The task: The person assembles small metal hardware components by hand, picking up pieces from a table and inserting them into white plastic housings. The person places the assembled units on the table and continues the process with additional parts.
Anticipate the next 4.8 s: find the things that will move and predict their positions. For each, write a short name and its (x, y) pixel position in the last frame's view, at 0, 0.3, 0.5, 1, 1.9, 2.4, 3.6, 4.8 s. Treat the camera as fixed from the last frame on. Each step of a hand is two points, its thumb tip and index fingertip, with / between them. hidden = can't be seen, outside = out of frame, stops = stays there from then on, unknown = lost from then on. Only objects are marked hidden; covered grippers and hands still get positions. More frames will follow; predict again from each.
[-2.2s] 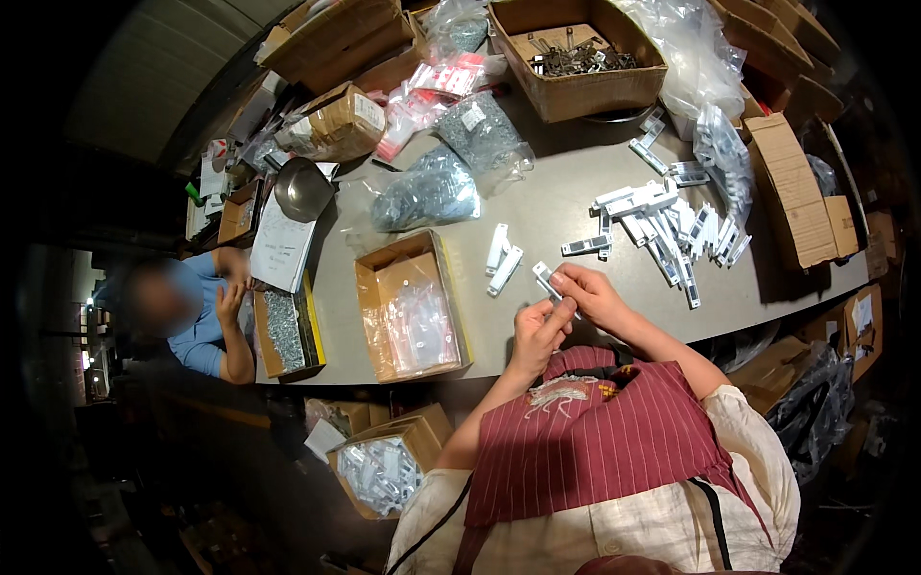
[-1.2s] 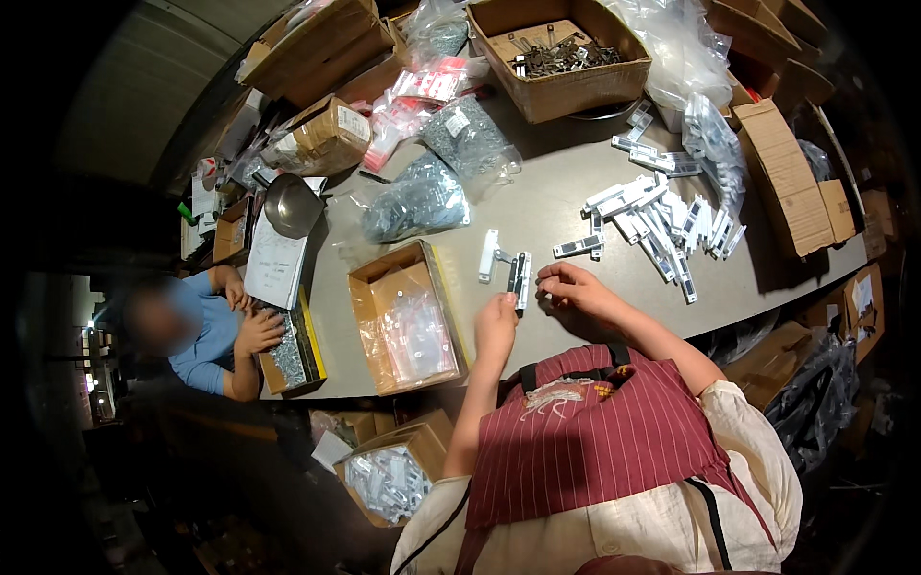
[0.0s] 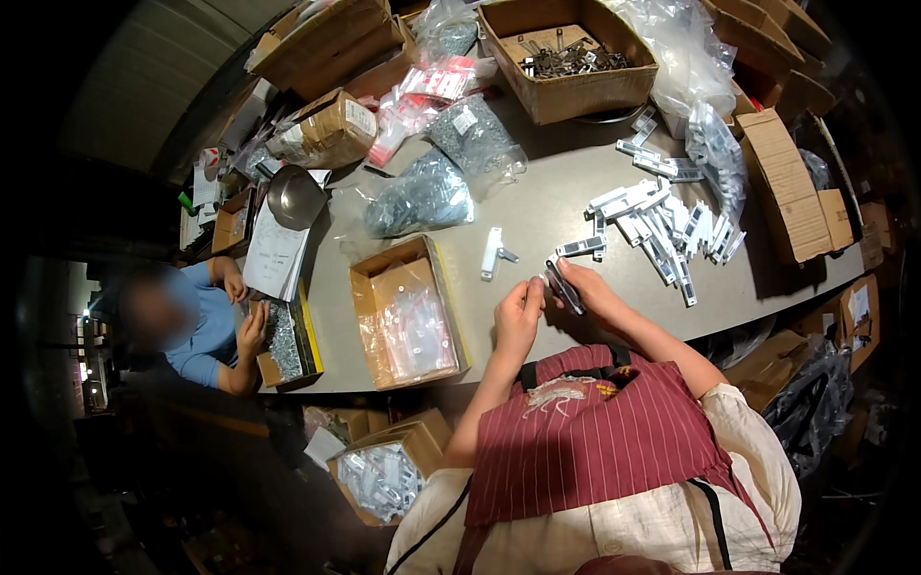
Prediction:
white plastic housing: (567, 287) (558, 293) (557, 296) (552, 272) (540, 317) stops
white plastic housing: (558, 290) (553, 295) (554, 299) (546, 276) hidden hidden hidden hidden
white plastic housing: (491, 252) (491, 252) (491, 252) (492, 247) (524, 249) (524, 249) (524, 249) (520, 270)
handful of small metal plates: hidden hidden (524, 298) (526, 303) (531, 313) (520, 314) (531, 320) hidden
left hand: (539, 281)/(541, 300) (543, 289)/(529, 286) (550, 297)/(532, 286) (503, 262)/(483, 266) (554, 304)/(555, 319) (536, 304)/(541, 315) (522, 292)/(542, 298) (506, 283)/(515, 294)
right hand: (562, 256)/(552, 289) (556, 271)/(548, 296) (554, 275)/(544, 295) (554, 282)/(568, 285) (554, 287)/(549, 289) (552, 310)/(547, 289) (563, 266)/(565, 260) (530, 283)/(536, 275)

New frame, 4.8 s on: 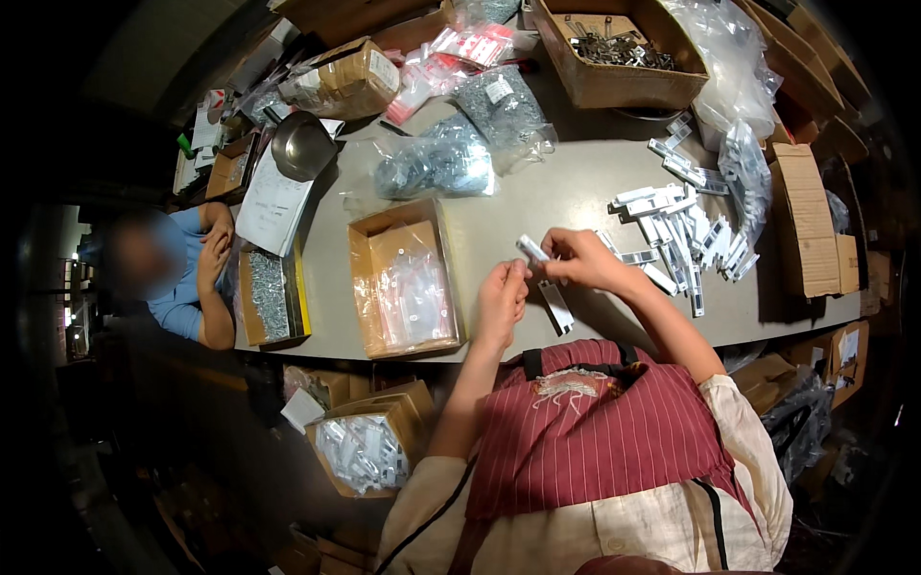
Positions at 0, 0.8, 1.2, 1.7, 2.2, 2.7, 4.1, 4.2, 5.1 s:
white plastic housing: (555, 306) (555, 306) (555, 306) (555, 306) hidden hidden (580, 319) (586, 319) (567, 296)
white plastic housing: (535, 253) (578, 278) (572, 286) (574, 292) (564, 292) (557, 291) (554, 206) stops
left hand: (520, 265)/(527, 277) (539, 276)/(557, 302) (570, 299)/(570, 316) (577, 304)/(574, 323) (574, 307)/(573, 324) (550, 289)/(561, 300) (541, 298)/(534, 311) (554, 298)/(539, 313) (492, 372)/(482, 342)
right hand: (545, 269)/(551, 260) (578, 266)/(573, 274) (570, 276)/(571, 287) (572, 278)/(569, 290) (564, 279)/(553, 296) (566, 279)/(550, 283) (558, 298)/(548, 310) (555, 289)/(548, 313) (556, 267)/(550, 289)

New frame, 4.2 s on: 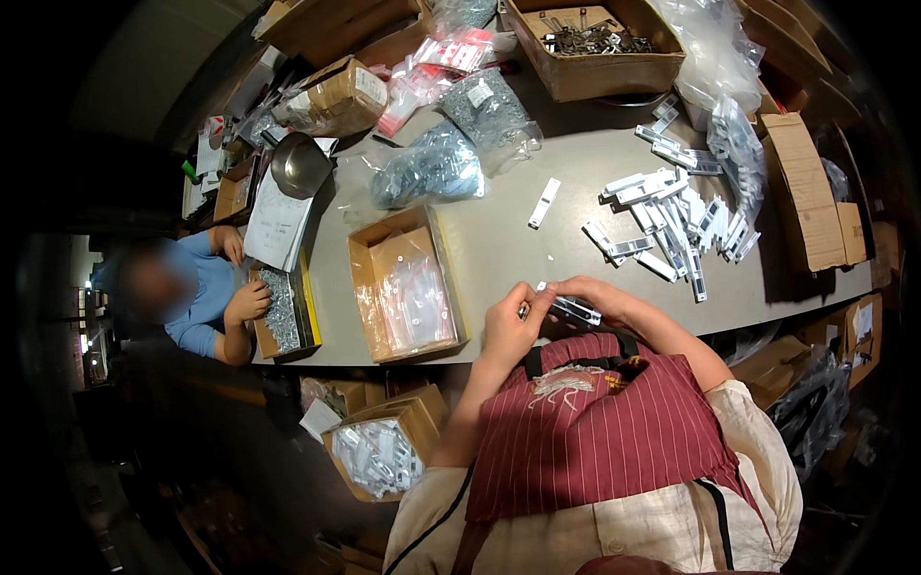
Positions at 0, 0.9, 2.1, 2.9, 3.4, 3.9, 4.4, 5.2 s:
white plastic housing: (573, 310) (548, 290) (594, 247) (611, 263) (614, 275) (611, 300) (600, 307) (592, 285)
handful of small metal plates: (524, 309) hidden hidden hidden (544, 327) (544, 296) (539, 303) (531, 314)
left hand: (549, 293)/(536, 309) (498, 372)/(486, 342) (351, 179)/(356, 175) (587, 295)/(580, 319) (554, 350)/(543, 366) (569, 283)/(567, 299) (582, 282)/(567, 293) (530, 279)/(543, 305)
right hand: (550, 284)/(545, 308) (550, 262)/(547, 285) (590, 242)/(575, 267) (587, 249)/(577, 270) (594, 244)/(586, 263) (595, 250)/(578, 276) (588, 250)/(579, 281) (579, 261)/(573, 261)

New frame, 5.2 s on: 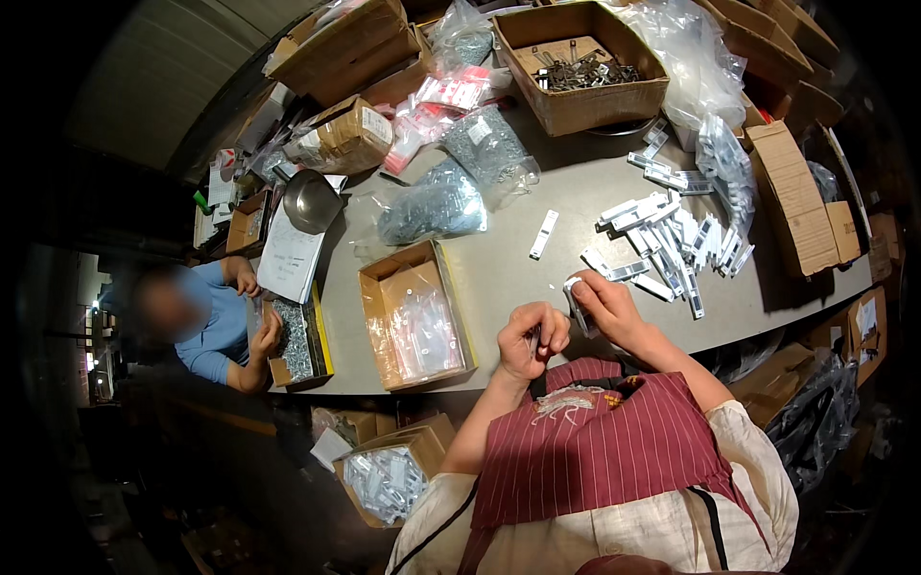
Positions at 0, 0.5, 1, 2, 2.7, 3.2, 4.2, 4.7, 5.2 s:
white plastic housing: (578, 305) (568, 308) (563, 326) (589, 305) (578, 315) (592, 300) stops
handful of small metal plates: (534, 339) (544, 336) (540, 344) (570, 307) (546, 332) (527, 352) hidden hidden hidden
clear bag of bluish metal plates: (433, 206) (433, 206) (433, 206) (433, 206) (433, 206) (433, 206) (446, 208) (448, 209) (421, 179)
left hand: (531, 306)/(545, 330) (552, 303)/(565, 327) (549, 327)/(558, 341) (574, 318)/(574, 341) (581, 325)/(575, 340) (523, 323)/(531, 344) (412, 208)/(416, 201) (377, 238)/(367, 256) (378, 130)/(377, 147)
right hand: (578, 288)/(572, 288) (565, 316)/(570, 297) (561, 331)/(567, 315) (579, 278)/(578, 275) (572, 286)/(570, 294) (582, 269)/(571, 286) (588, 281)/(584, 303) stops

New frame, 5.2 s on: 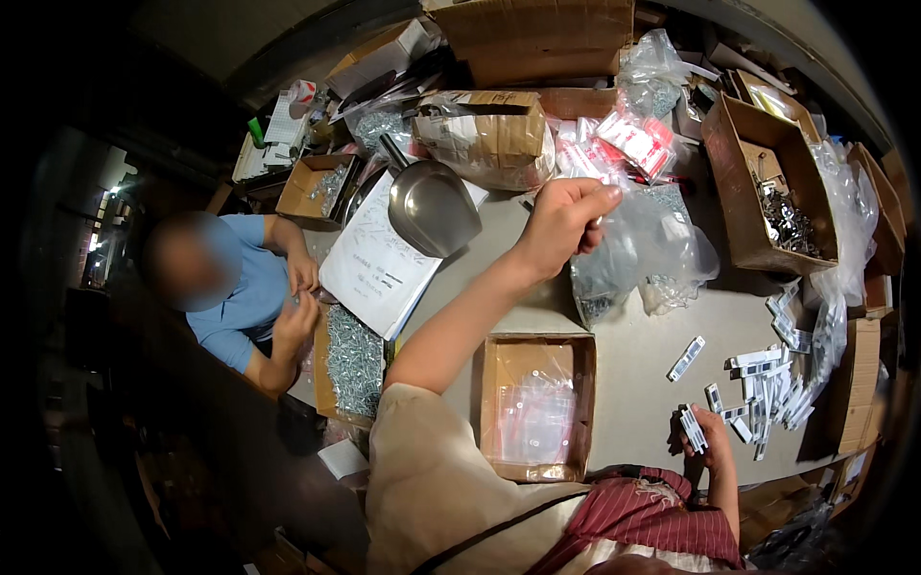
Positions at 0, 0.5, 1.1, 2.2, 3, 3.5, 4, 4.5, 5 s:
white plastic housing: (694, 430) (695, 428) (693, 424) (734, 422) (731, 389) stops
white plastic housing: (686, 358) (686, 358) (686, 358) (686, 358) (686, 358) (714, 309) (709, 326) stops
yellow cardboard box of zip bags: (537, 407) (536, 405) (531, 372) (531, 385) (526, 379) (517, 374) stops
handful of small screws: hidden hidden hidden hidden hidden hidden hidden (660, 275) (656, 357)
left hand: (615, 194)/(604, 217) (536, 347)/(543, 333) (553, 305)/(561, 294) (603, 492)/(605, 478) (567, 440)/(568, 423) (539, 422)/(540, 403) (508, 431)/(512, 418) (528, 381)/(521, 360) (516, 375)/(507, 351)
right hand: (696, 403)/(685, 422) (694, 404)/(683, 426) (693, 402)/(675, 420) (741, 409)/(728, 405) (686, 429)/(690, 411) (670, 316)/(687, 294) (667, 354)/(669, 329) (648, 276)/(658, 255) (654, 361)/(655, 343)

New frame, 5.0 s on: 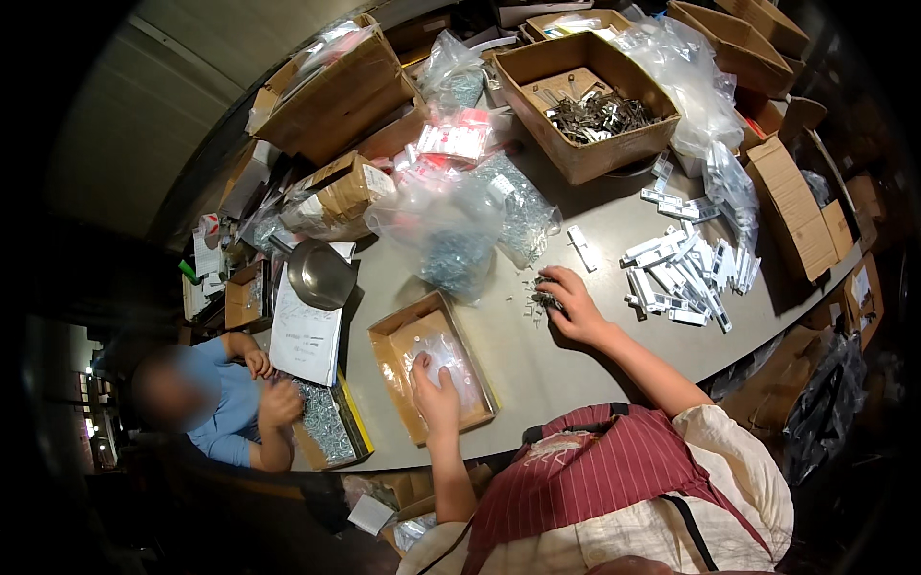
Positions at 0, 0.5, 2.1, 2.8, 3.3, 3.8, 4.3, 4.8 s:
small clear zip bag: hidden hidden (436, 358) (536, 367) (577, 391) (581, 403) (585, 396) (558, 384)
left hand: (441, 371)/(424, 355) (447, 374)/(440, 359) (453, 367)/(447, 368) (528, 393)/(528, 381) (562, 381)/(559, 377) (569, 384)/(561, 389) (575, 387)/(567, 377) (566, 380)/(555, 370)
right hand: (553, 304)/(543, 288) (577, 260)/(574, 246) (573, 296)/(562, 279) (556, 350)/(549, 343) (588, 369)/(583, 359) (591, 401)/(583, 393) (612, 391)/(581, 379) (579, 321)/(580, 309)

